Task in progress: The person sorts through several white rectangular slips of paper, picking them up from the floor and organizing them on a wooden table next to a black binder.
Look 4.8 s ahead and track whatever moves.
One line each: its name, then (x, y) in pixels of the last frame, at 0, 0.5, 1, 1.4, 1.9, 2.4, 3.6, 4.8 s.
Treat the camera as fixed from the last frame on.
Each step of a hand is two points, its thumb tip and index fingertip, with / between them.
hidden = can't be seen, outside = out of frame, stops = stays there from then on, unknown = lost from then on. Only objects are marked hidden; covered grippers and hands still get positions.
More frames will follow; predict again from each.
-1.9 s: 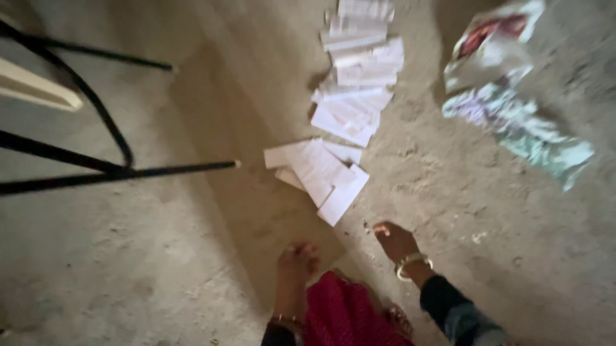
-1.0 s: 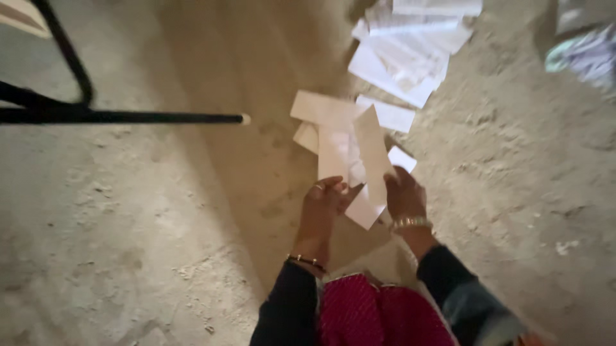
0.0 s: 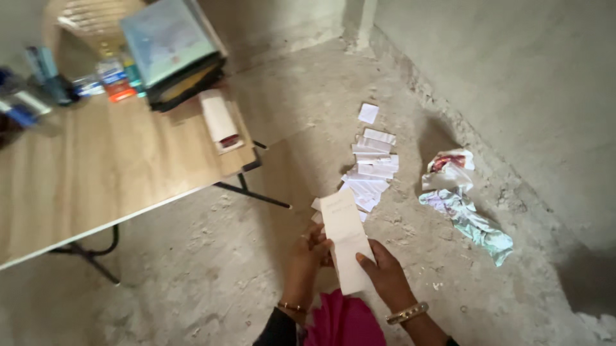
white paper slip with faint writing: (346, 240) (239, 260) (225, 188) (212, 159) (188, 153) (192, 135) (174, 123) (182, 131)
left hand: (328, 243)/(327, 226) (238, 255)/(239, 226) (224, 206)/(218, 182) (212, 182)/(199, 164) (200, 179)/(184, 166) (206, 167)/(195, 161) (194, 159)/(186, 143) (213, 163)/(196, 147)
right hand: (358, 255)/(358, 244) (282, 258)/(283, 241) (266, 199)/(266, 185) (249, 171)/(246, 160) (216, 162)/(213, 148) (217, 169)/(214, 154) (201, 157)/(198, 133) (220, 152)/(215, 138)

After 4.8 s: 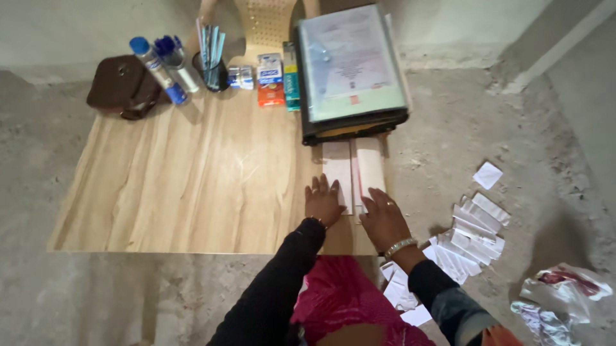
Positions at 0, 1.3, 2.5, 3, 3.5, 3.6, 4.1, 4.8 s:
white paper slip with faint writing: (337, 175) (312, 176) stops
plain white paper slip: hidden (398, 313) (398, 313) (420, 311) (413, 317) (423, 330) outside outside
left hand: (343, 207)/(334, 181) outside/(350, 334) outside (412, 323)/(407, 314) (408, 334)/(402, 326) (412, 341)/(413, 335) outside outside
right hand: (362, 216)/(364, 199) outside outside outside (415, 329)/(417, 336) (422, 337)/(435, 345) outside outside

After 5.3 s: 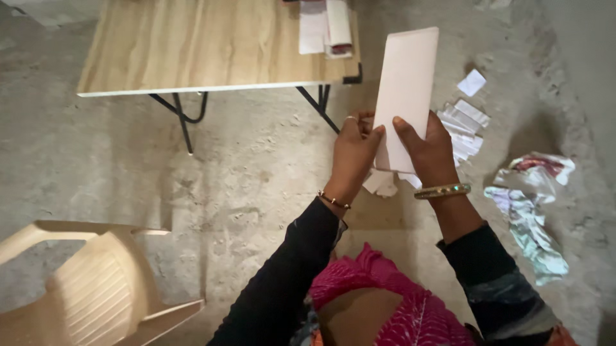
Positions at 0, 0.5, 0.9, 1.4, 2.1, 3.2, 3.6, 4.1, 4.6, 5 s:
plain white paper slip: (404, 98) (356, 72) (360, 36) (358, 34) (359, 34) (377, 20) stops
left hand: (382, 126)/(374, 114) (338, 86)/(332, 72) (349, 38)/(341, 31) (349, 43)/(345, 36) (349, 59)/(345, 58) (404, 34)/(406, 37) (446, 53)/(449, 55) (486, 131)/(487, 132) (448, 159)/(447, 164) (418, 171)/(417, 169)
right hand: (398, 118)/(405, 112) (360, 84)/(363, 74) (365, 40)/(366, 40) (366, 36)/(371, 33) (365, 49)/(362, 28) (456, 66)/(459, 63) (535, 112)/(538, 112) (573, 209)/(570, 204) (490, 208)/(484, 206) (433, 204)/(431, 202)

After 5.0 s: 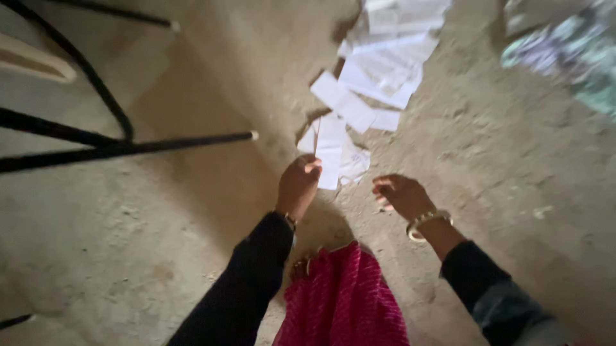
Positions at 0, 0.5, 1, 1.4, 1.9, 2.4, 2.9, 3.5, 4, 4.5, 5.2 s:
creased white paper slip: (329, 154) (337, 155) (359, 151) (427, 163) hidden hidden outside outside outside outside outside
left hand: (319, 166)/(316, 160) (330, 154)/(323, 152) (346, 149)/(345, 159) (377, 134)/(373, 127) unknown
right hand: (381, 189)/(376, 183) (340, 167)/(351, 161) (359, 166)/(359, 163) (443, 152)/(432, 143) unknown

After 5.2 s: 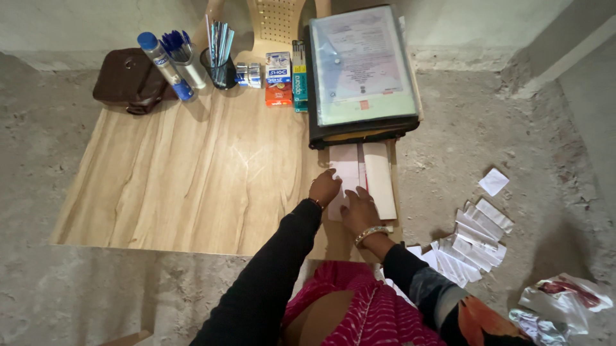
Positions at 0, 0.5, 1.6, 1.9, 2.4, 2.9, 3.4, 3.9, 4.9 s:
creased white paper slip: (344, 183) (356, 186) stops
folded white slip with printed logos: hidden hidden (404, 306) (404, 306) (404, 306) (404, 306) (414, 302) (424, 315) outside
left hand: (339, 178)/(334, 170) (330, 191)/(331, 184) (403, 274)/(411, 270) (408, 316)/(413, 315) (392, 326)/(394, 326) (392, 315)/(391, 312) (405, 305)/(399, 299) (410, 310)/(402, 301) outside
right hand: (343, 208)/(348, 192) (361, 215)/(365, 204) outside outside outside (404, 338)/(404, 336) (394, 313)/(413, 309) (419, 335)/(421, 329) outside

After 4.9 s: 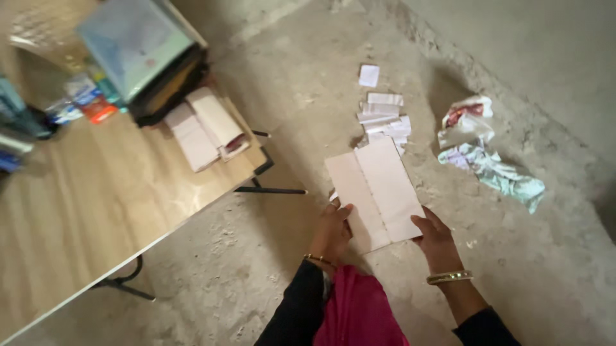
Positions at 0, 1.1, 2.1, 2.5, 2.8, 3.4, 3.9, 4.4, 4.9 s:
folded white slip with printed logos: (375, 195) (251, 306) (128, 172) (150, 130) (137, 116) (152, 110) (135, 109) (119, 100) (119, 100)
left hand: (351, 204)/(355, 194) (268, 240)/(273, 227) (203, 175)/(206, 166) (210, 156)/(211, 147) (204, 152)/(205, 147) (200, 153)/(198, 149) (199, 152)/(195, 148) (186, 151)/(183, 150) (182, 131)/(184, 123)
right hand: (414, 218)/(411, 207) (322, 246)/(314, 223) (238, 173)/(236, 162) (238, 143)/(237, 133) (228, 140)/(217, 128) (240, 160)/(239, 160) (221, 162)/(218, 165) (234, 146)/(235, 151) (260, 104)/(259, 101)

